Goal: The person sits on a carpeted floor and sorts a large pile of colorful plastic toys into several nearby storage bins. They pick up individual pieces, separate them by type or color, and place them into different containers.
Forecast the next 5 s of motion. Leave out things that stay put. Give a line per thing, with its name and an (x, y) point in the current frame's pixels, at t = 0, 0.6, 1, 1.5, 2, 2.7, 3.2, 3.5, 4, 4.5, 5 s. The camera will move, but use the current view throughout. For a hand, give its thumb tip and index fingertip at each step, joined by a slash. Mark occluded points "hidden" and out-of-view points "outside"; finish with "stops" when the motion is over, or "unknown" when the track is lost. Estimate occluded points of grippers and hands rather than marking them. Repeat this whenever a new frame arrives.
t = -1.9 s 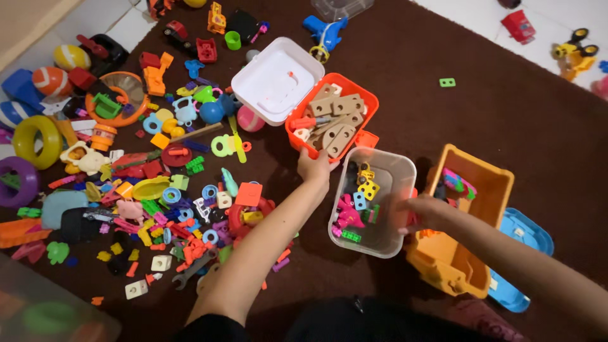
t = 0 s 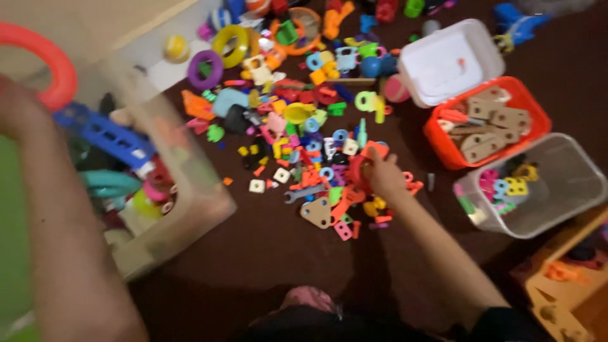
bright orange-red ring: (29, 65) (90, 132) stops
dark red ring: (366, 171) (259, 129) (197, 129) (35, 120) hidden hidden hidden hidden hidden hidden hidden
orange card with blue label: (375, 151) (273, 102) (211, 100) (270, 84) (427, 107) (454, 136) stops
orange toy wrench: (346, 201) (346, 201) (346, 201) (346, 201) (346, 201) (346, 201) (346, 201) (346, 201) (329, 186) (476, 126) (473, 120)
left hand: outside (198, 104)/(160, 65) (189, 121)/(187, 100) (25, 127)/(6, 131) (71, 129)/(88, 143) (108, 113)/(121, 116) (270, 140)/(267, 135) (344, 216)/(336, 198) (327, 201)/(319, 192) (325, 199)/(323, 182) (312, 219)/(300, 191)
right hand: (365, 172)/(371, 151) (268, 120)/(268, 96) (217, 111)/(212, 120) (288, 86)/(282, 99) (448, 113)/(439, 119) (494, 150)/(491, 135) (517, 156)/(523, 148) (377, 186)/(380, 175) (353, 198)/(360, 185) (475, 122)/(482, 123) (416, 159)/(415, 154)

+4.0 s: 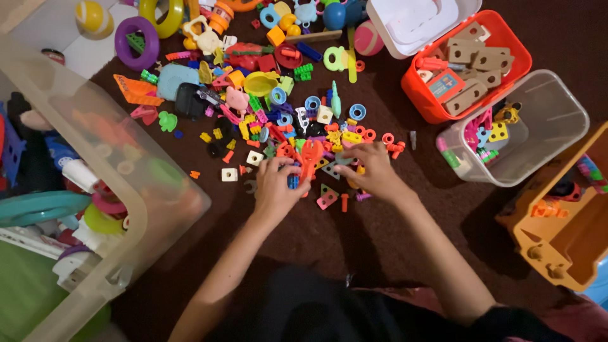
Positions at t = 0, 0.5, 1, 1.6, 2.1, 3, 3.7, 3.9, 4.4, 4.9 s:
orange toy wrench: (309, 163) (459, 70) (452, 62) stops
tan triangular plate: hidden hidden hidden (290, 187) (453, 85) (438, 88) stops
blue toy wheel: hidden hidden (281, 191) (281, 190) (281, 188) (474, 78) (460, 62) stops
gray toy wrench: hidden hidden hidden hidden (267, 178) hidden hidden (258, 203) stops
red and blue brick strip: (295, 180) (294, 185) (294, 193) stops
handful of orange screws and small pieces: hidden hidden hidden hidden hidden hidden (294, 159) (284, 157) (309, 172) (314, 177)
left hand: (309, 182)/(298, 173) (306, 183)/(302, 164) (297, 202)/(278, 174) (285, 181)/(286, 173) (288, 200)/(282, 181) (278, 175)/(277, 165) (296, 165)/(290, 151) (291, 159)/(290, 149) (307, 168)/(314, 154) (297, 156)/(302, 144)
right hand: (337, 175)/(342, 158) (460, 67)/(467, 66) (399, 118)/(397, 113) (305, 186)/(301, 181) (475, 85)/(476, 87) (472, 78)/(478, 66) (351, 135)/(347, 125) (334, 148)/(329, 141) (318, 147)/(299, 158) (318, 158)/(310, 167)

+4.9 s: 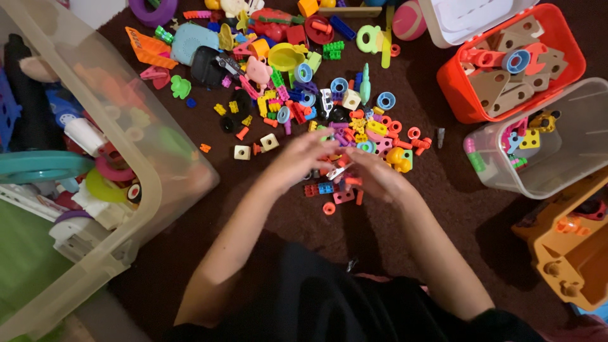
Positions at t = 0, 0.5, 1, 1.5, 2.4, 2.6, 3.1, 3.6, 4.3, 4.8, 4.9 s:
small clear plastic tub: (539, 139) (539, 139) (539, 139) (539, 139) (539, 139) (539, 139) (539, 139) (556, 141) (562, 136) (574, 138) (574, 138)
gray toy wrench: (279, 188) (279, 188) (279, 188) (279, 188) (279, 188) (296, 188) (342, 188) (399, 187) outside stops
yellow knobbed toy pieces: (398, 160) (398, 160) (398, 160) (398, 160) (398, 160) (383, 170) (448, 126) (591, 155) stops
red and blue brick strip: (320, 189) (320, 189) (320, 189) (320, 189) (331, 186) (326, 168) (311, 178) (476, 161) hidden hidden hidden
handful of orange screws and small pieces: (340, 167) (326, 168) (323, 166) (319, 164) hidden hidden hidden hidden hidden hidden hidden
left hand: (327, 143)/(332, 130) (312, 136)/(339, 141) (312, 145)/(332, 145) (323, 165)/(328, 148) (329, 193)/(322, 179) (325, 179)/(316, 171) (297, 188)/(290, 170) (434, 176)/(420, 147) (564, 122)/(557, 114) (392, 157)/(388, 153) (389, 167)/(381, 152)
right hand: (348, 148)/(337, 156) (333, 170)/(326, 135) (332, 148)/(320, 130) (358, 156)/(350, 150) (515, 120)/(522, 104) (381, 175)/(381, 154) (427, 150)/(441, 125) outside outside (459, 173)/(453, 166) (429, 179)/(429, 171)

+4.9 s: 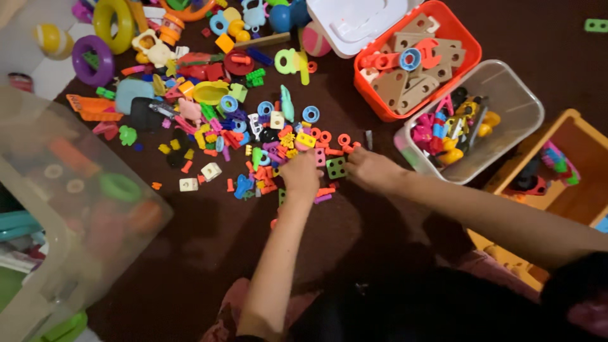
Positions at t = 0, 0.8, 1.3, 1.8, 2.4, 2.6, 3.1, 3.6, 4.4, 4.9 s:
green four-hole square plate: (336, 167) (367, 114) (456, 126) stops
pink triangular plate: (318, 157) hidden hidden (357, 131) (404, 123) (420, 121) (456, 115) stops
bunch of orange nuts and bolts: (337, 143) (337, 143) (337, 143) (340, 143) (342, 143) (346, 123) (372, 58) (375, 65) stops
left hand: (320, 172)/(310, 159) (301, 173)/(283, 168) (307, 174)/(289, 171) (357, 129)/(352, 141) (345, 148)/(349, 140) (356, 123)/(362, 118) (395, 61)/(401, 42) (331, 190)/(327, 167) (345, 137)/(348, 125) (333, 118)/(344, 102)
right hand: (347, 177)/(347, 170) (368, 118)/(361, 98) (453, 113)/(453, 103) (384, 145)/(382, 136) (400, 119)/(392, 106) (386, 111)/(379, 105) (360, 164)/(344, 146) (356, 169)/(351, 165) (414, 53)/(400, 54) (371, 89)/(357, 102)

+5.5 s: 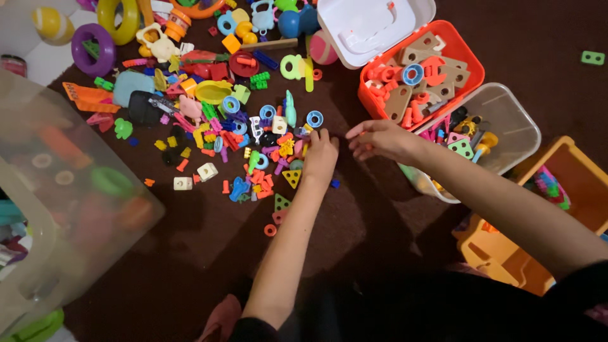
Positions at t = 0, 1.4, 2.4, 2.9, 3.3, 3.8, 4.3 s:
handful of orange screws: hidden hidden hidden (289, 160) (288, 136) (286, 135) (281, 141)
pink disc: hidden (300, 153) (317, 137) (324, 135) stops
left hand: (326, 151)/(330, 143) (285, 161)/(274, 150) (269, 168)/(270, 163) (278, 167)/(274, 164) (272, 171)/(266, 164) (262, 135)/(263, 134) (257, 142)/(253, 137)
right hand: (360, 139)/(350, 137) (465, 44)/(449, 53) (314, 158)/(313, 151) (290, 160)/(285, 158) (297, 130)/(291, 130) (282, 139)/(286, 130) (278, 142)/(281, 139)

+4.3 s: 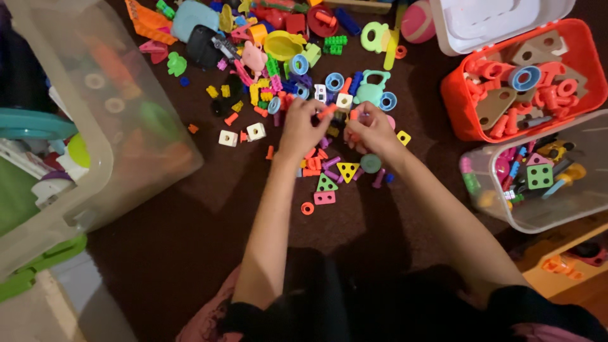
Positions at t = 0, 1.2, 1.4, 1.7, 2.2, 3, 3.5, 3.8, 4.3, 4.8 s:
handful of orange screws: (354, 123) (323, 152) (335, 153) (363, 163) (526, 88) (535, 112) stops
yellow two-hole plate: (403, 139) (403, 139) (403, 139) (403, 139) (403, 139) (403, 139) (421, 142) (422, 149) (425, 159) (586, 136)
teal and green disc: (371, 163) (371, 163) (371, 163) (371, 163) (371, 163) (371, 163) (388, 164) (375, 158) (428, 156) (574, 161)
left hand: (326, 119)/(323, 112) (305, 155)/(303, 150) (322, 153)/(317, 152) (362, 170)/(365, 150) (472, 143)/(476, 116) (358, 127)/(363, 115) (393, 174)/(387, 152) (380, 162)/(382, 141) (452, 144)/(435, 146) (450, 130)/(445, 130)
right hand: (351, 124)/(354, 122) (328, 152)/(323, 155) (346, 132)/(327, 144) (364, 134)/(352, 144) (560, 76)/(542, 71) outside/(601, 39) (407, 133)/(410, 112) (398, 146)/(398, 133) (438, 132)/(415, 137) (579, 113)/(541, 116)

